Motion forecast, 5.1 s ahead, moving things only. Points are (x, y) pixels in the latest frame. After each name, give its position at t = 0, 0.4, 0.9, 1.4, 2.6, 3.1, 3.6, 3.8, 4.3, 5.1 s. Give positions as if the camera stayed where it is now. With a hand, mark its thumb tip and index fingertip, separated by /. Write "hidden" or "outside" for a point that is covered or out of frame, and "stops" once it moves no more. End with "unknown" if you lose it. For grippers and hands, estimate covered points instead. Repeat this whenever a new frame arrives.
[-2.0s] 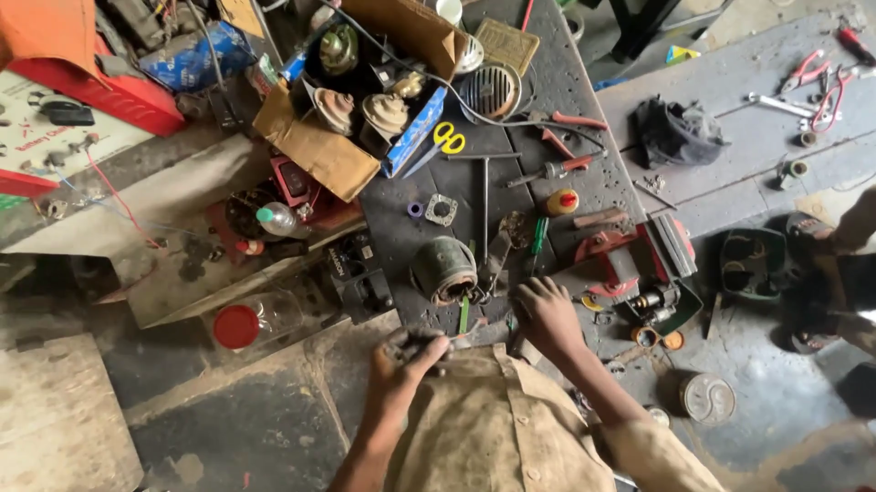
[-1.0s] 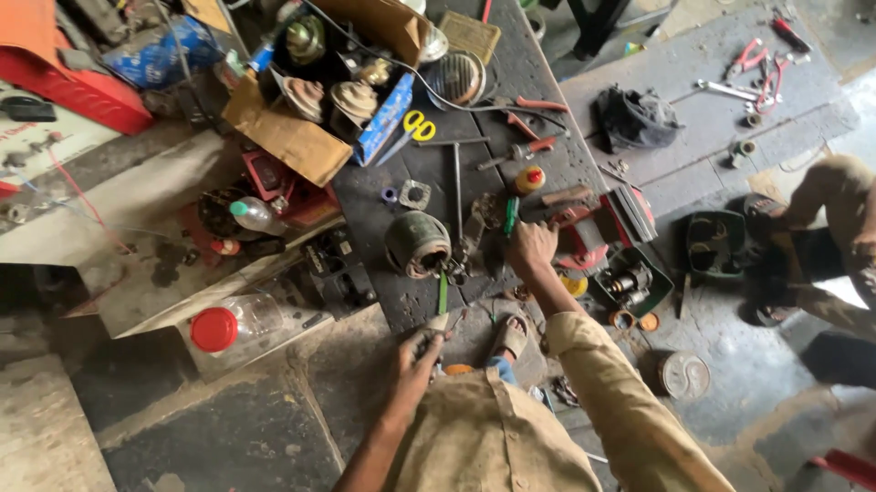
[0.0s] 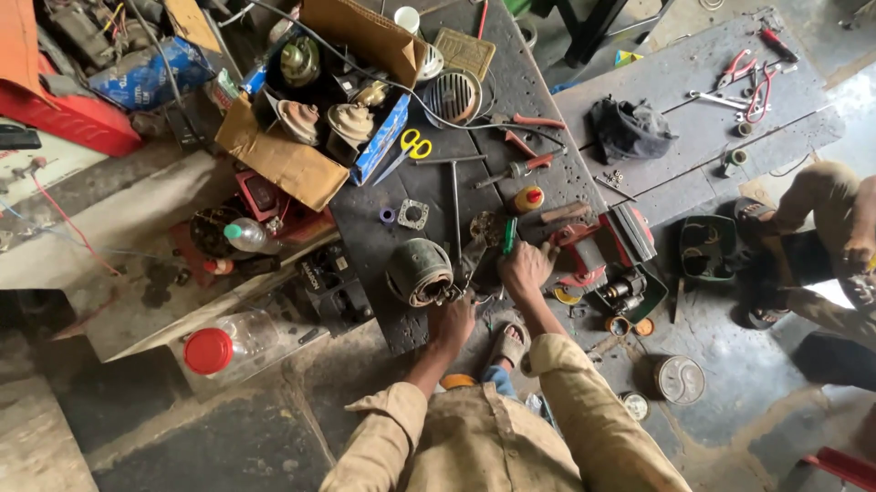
green-handled screwdriver: (509, 242) (506, 234) (526, 225) (503, 221) (505, 223) (504, 226) (504, 225) (501, 227) (504, 225) (652, 369)
left hand: (488, 281)/(480, 265) (465, 270)/(467, 238) (477, 234)/(481, 241) (480, 269)/(467, 268) (458, 293)/(455, 295) (460, 291)/(449, 294) (459, 291)/(455, 298) (460, 290)/(456, 300) (457, 285)/(435, 282) (550, 347)/(562, 334)
right hand: (494, 233)/(511, 235) (496, 246)/(506, 242) (500, 210)/(498, 199) (479, 206)/(482, 196) (479, 208)/(484, 204) (475, 212)/(481, 206) (477, 214)/(482, 209) (475, 216)/(481, 209) (478, 214)/(483, 211) (623, 359)/(631, 350)

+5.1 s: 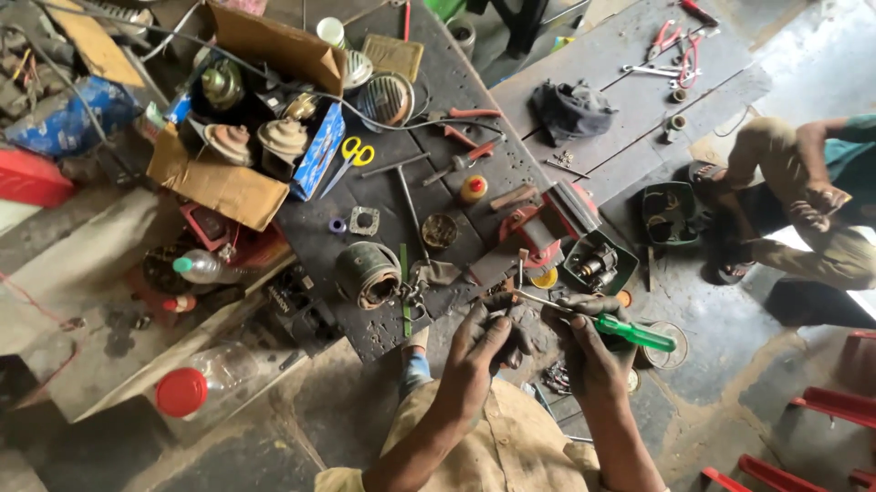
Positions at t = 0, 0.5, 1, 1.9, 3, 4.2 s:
green-handled screwdriver: (609, 325) (627, 352) (636, 359) (640, 360) (648, 362) (676, 382)
carbon brush with copper lead: (520, 276) (538, 311) (542, 314) (546, 313) (548, 313) (564, 321)
left hand: (503, 320)/(515, 305) (521, 352)/(533, 333) (526, 357)/(536, 337) (528, 357)/(539, 337) (529, 357)/(536, 333) (551, 367)/(558, 344)
right hand: (580, 321)/(588, 310) (601, 349)/(606, 339) (606, 352)/(612, 343) (610, 353)/(617, 346) (614, 355)/(621, 347) (646, 374)/(653, 366)

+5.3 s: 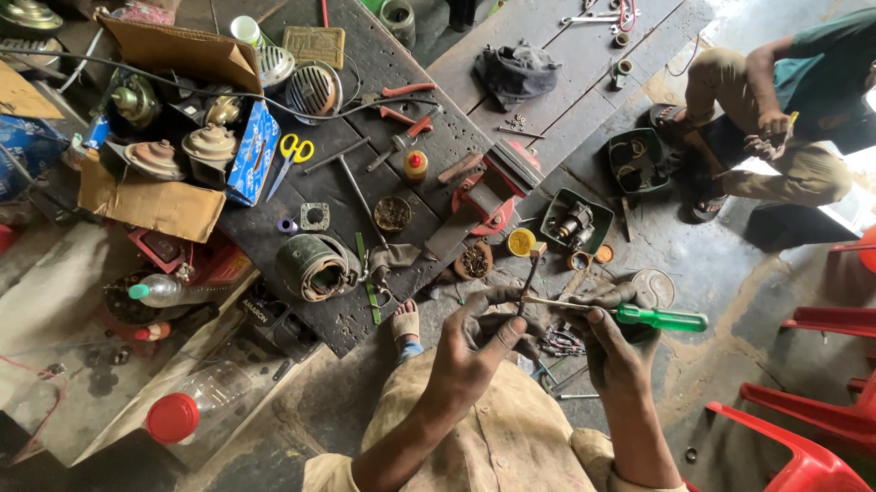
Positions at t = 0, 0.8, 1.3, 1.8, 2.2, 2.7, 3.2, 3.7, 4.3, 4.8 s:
green-handled screwdriver: (630, 314) (621, 322) (622, 332) (628, 308) (625, 303) stops
right hand: (594, 311)/(604, 305) (586, 319)/(599, 309) (589, 330)/(599, 321) (595, 308)/(607, 298) (594, 302)/(603, 293) (594, 305)/(605, 297) (595, 299)/(605, 292) stops

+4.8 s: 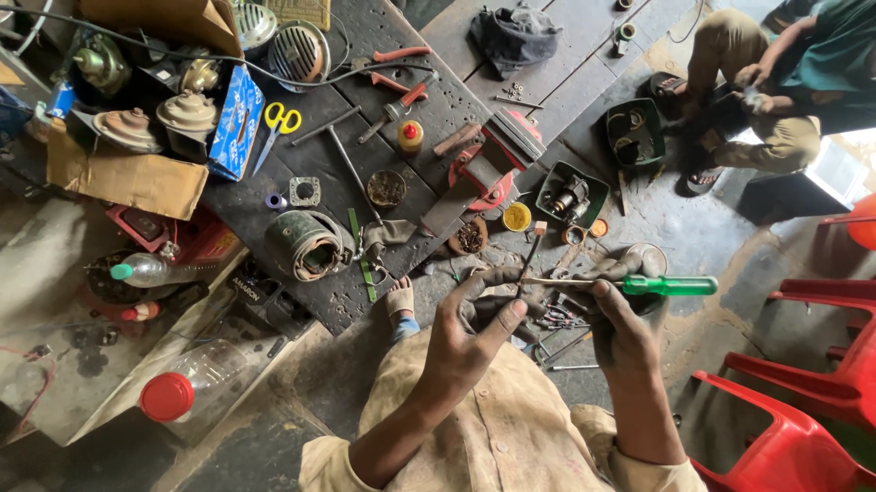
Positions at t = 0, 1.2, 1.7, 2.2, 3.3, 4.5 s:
green-handled screwdriver: (634, 286) (440, 231) (404, 231) stops
carbon brush with copper lead: (531, 254) (407, 273) (343, 304) (317, 295) (329, 337) (360, 272)
left hand: (521, 308)/(522, 280) (412, 308)/(399, 290) (348, 336)/(339, 316) (312, 328)/(302, 303) (309, 335)/(322, 309) (326, 331)/(329, 313)
right hand: (600, 282)/(612, 273) (415, 255)/(424, 244) (366, 251)/(389, 216) (350, 280)/(342, 280) (349, 363)/(351, 349) (348, 284)/(350, 284)

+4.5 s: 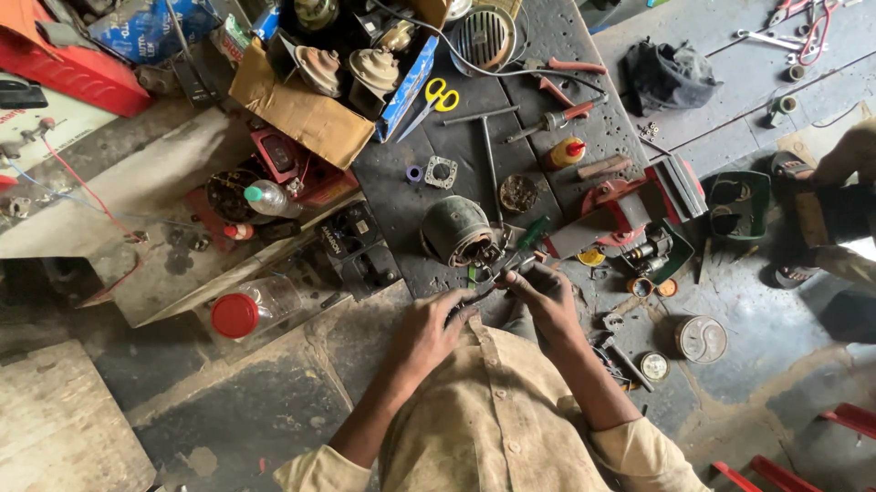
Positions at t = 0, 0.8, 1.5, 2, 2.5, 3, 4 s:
carbon brush with copper lead: (517, 269) (497, 248) (497, 245) (497, 243) (501, 243) (501, 244) (493, 241)
left hand: (465, 314)/(467, 296) (454, 288)/(451, 273) (459, 277)/(452, 267) (458, 276)/(448, 268) (458, 280)/(443, 273) (462, 283)/(434, 270) (460, 278)/(430, 259)
right hand: (509, 278)/(506, 278) (497, 251)/(499, 253) (493, 250)/(496, 249) (489, 251)/(495, 247) (491, 252)/(498, 243) (490, 252)/(497, 244) (484, 249)/(496, 226)

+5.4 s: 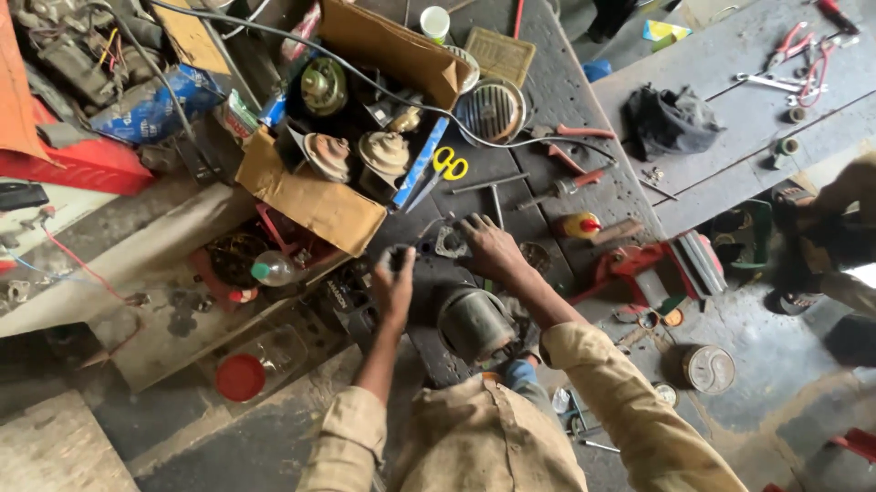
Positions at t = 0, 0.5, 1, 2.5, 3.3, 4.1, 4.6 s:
square metal plate with hole: (452, 242) (441, 232) (437, 163) (449, 144) stops
red-handled soldering iron: (565, 187) (565, 187) (565, 187) (565, 187) (565, 187) (601, 178) (557, 225)
left hand: (413, 235)/(409, 239) (409, 200)/(396, 201) (433, 225)/(402, 201) (449, 210)/(447, 194) (475, 180)/(480, 155) (416, 197)/(390, 178) (409, 193)/(403, 189)
right hand: (444, 262)/(442, 204) (432, 243)/(421, 190) (418, 174)/(423, 128) (472, 212)/(472, 211) (620, 124)/(617, 129) (602, 115)/(592, 121) (542, 196)/(545, 183)

